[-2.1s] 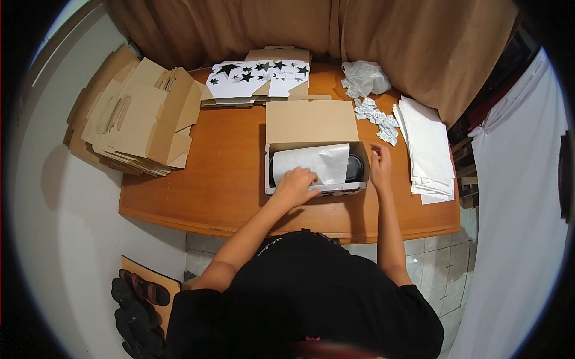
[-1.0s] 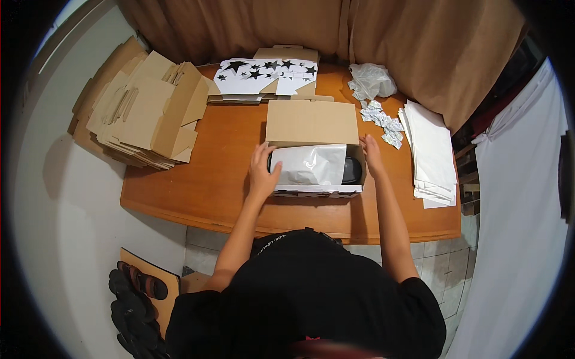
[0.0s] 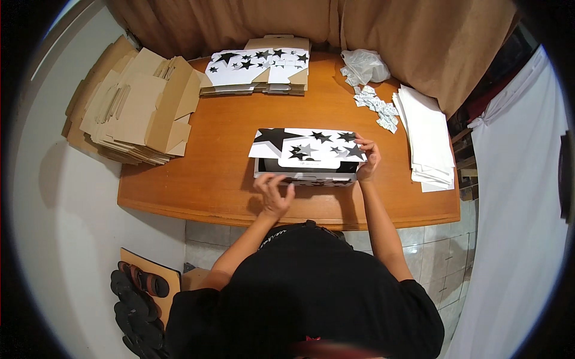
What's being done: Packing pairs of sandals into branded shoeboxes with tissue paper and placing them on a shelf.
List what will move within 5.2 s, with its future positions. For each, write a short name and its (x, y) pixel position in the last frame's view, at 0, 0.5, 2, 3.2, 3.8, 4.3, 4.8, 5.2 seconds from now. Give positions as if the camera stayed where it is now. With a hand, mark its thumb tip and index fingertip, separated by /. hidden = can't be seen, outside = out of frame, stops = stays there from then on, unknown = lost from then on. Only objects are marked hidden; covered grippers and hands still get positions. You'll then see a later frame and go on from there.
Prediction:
left hand: (289, 186)/(279, 173) (267, 126)/(265, 115) (277, 179)/(250, 164) (292, 197)/(300, 187) (291, 194)/(299, 183) (284, 170)/(275, 159) (287, 176)/(283, 168) (296, 180)/(294, 171)
right hand: (373, 156)/(361, 149) (360, 153)/(355, 144) (329, 180)/(336, 154) (328, 180)/(329, 159) (330, 173)/(331, 160) (331, 171)/(333, 159) (326, 177)/(331, 162) (311, 182)/(310, 177)

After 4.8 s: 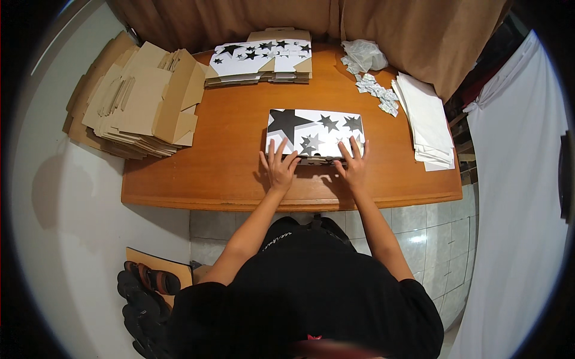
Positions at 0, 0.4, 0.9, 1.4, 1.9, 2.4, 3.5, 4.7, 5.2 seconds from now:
white shoebox with black stars: (315, 136) (316, 136) (316, 135) (315, 135) (312, 139) (296, 161) hidden hidden hidden
right hand: (337, 159)/(341, 144) (323, 163)/(322, 158) (320, 162)/(319, 159) (318, 155)/(321, 148) (347, 125)/(353, 120) (326, 176)/(318, 163) unknown

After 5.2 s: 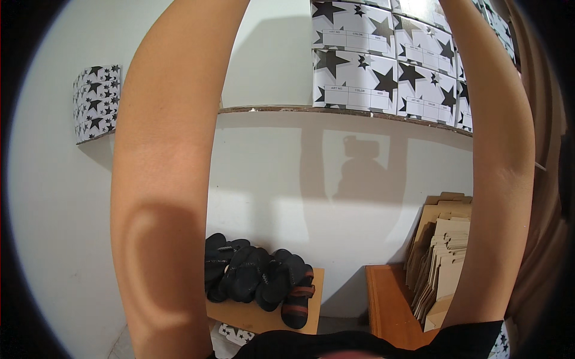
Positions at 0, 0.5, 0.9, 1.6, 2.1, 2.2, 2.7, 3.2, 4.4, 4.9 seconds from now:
left hand: outside outside outside outside outside outside outside outside (336, 39)/(312, 39) (335, 40)/(310, 39)
right hand: outside outside outside outside outside outside outside outside (369, 60)/(397, 32) (367, 60)/(394, 32)

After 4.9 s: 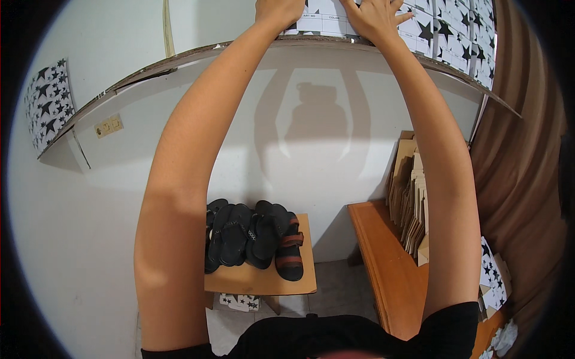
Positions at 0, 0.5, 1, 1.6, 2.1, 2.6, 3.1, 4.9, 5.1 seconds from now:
white shoebox with black stars: hidden hidden hidden hidden hidden hidden (499, 277) (489, 290) (496, 296)
left hand: outside outside outside outside outside (439, 43)/(439, 5) (504, 255)/(506, 240) (499, 286)/(496, 284) (512, 285)/(509, 284)
right hand: outside (405, 10)/(447, 6) (408, 28)/(452, 33) (412, 36)/(451, 35) (431, 63)/(449, 51) (484, 151)/(492, 128) (486, 309)/(491, 303) (466, 322)/(463, 327) (462, 321)/(456, 326)

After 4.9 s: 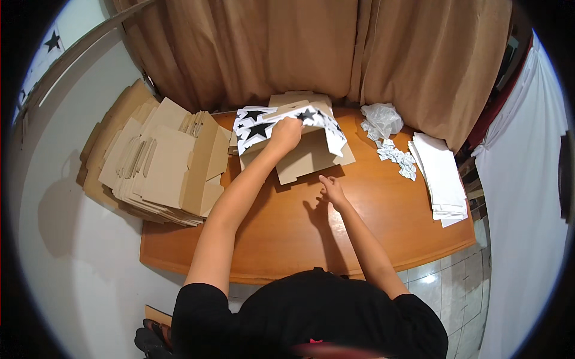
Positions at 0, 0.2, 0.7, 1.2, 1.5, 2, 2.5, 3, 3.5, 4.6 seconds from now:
white shoebox with black stars: (296, 142) (309, 146) (336, 151) (330, 214) (328, 219) (332, 222) stops
left hand: (302, 127)/(296, 129) (313, 117)/(307, 119) (288, 139)/(284, 130) (279, 226)/(269, 218) (272, 229)/(273, 229) (275, 231)/(265, 216) (306, 238)/(268, 215) (301, 237)/(281, 214) (327, 253)/(314, 216) (293, 232)/(271, 212)
right hand: (320, 176)/(325, 176) (314, 185)/(319, 185) (372, 172)/(374, 166) (363, 174)/(352, 164) (353, 187)/(348, 172) (351, 230)/(361, 213) (370, 219)/(385, 200) (378, 218)/(377, 203) (379, 221)/(384, 204) (357, 223)/(375, 197)

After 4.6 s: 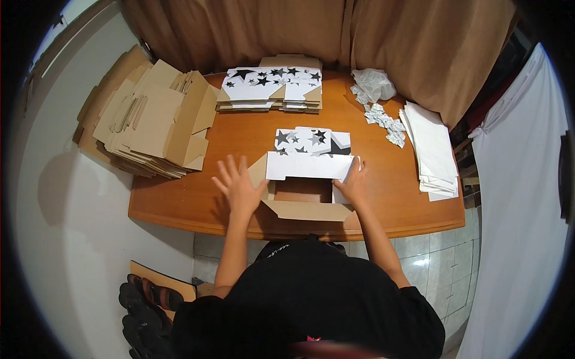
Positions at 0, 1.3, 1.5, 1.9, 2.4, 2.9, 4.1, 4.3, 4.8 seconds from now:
white shoebox with black stars: (309, 176) (312, 174) (311, 172) (314, 170) (312, 170) (311, 170) (293, 151) stops
left hand: (267, 182)/(247, 160) (288, 215)/(291, 194) (290, 198)/(289, 193) (292, 173)/(276, 159) (296, 179)/(279, 160) (276, 181)/(270, 183) (329, 197)/(336, 184) (300, 185)/(290, 168) (264, 190)/(259, 182)
right hand: (337, 182)/(356, 157) (330, 178)/(348, 149) (329, 177)/(350, 150) (339, 164)/(350, 152) (336, 179)/(349, 154) (334, 177)/(352, 154) (338, 164)/(337, 166) (344, 167)/(341, 167) (327, 178)/(331, 168)

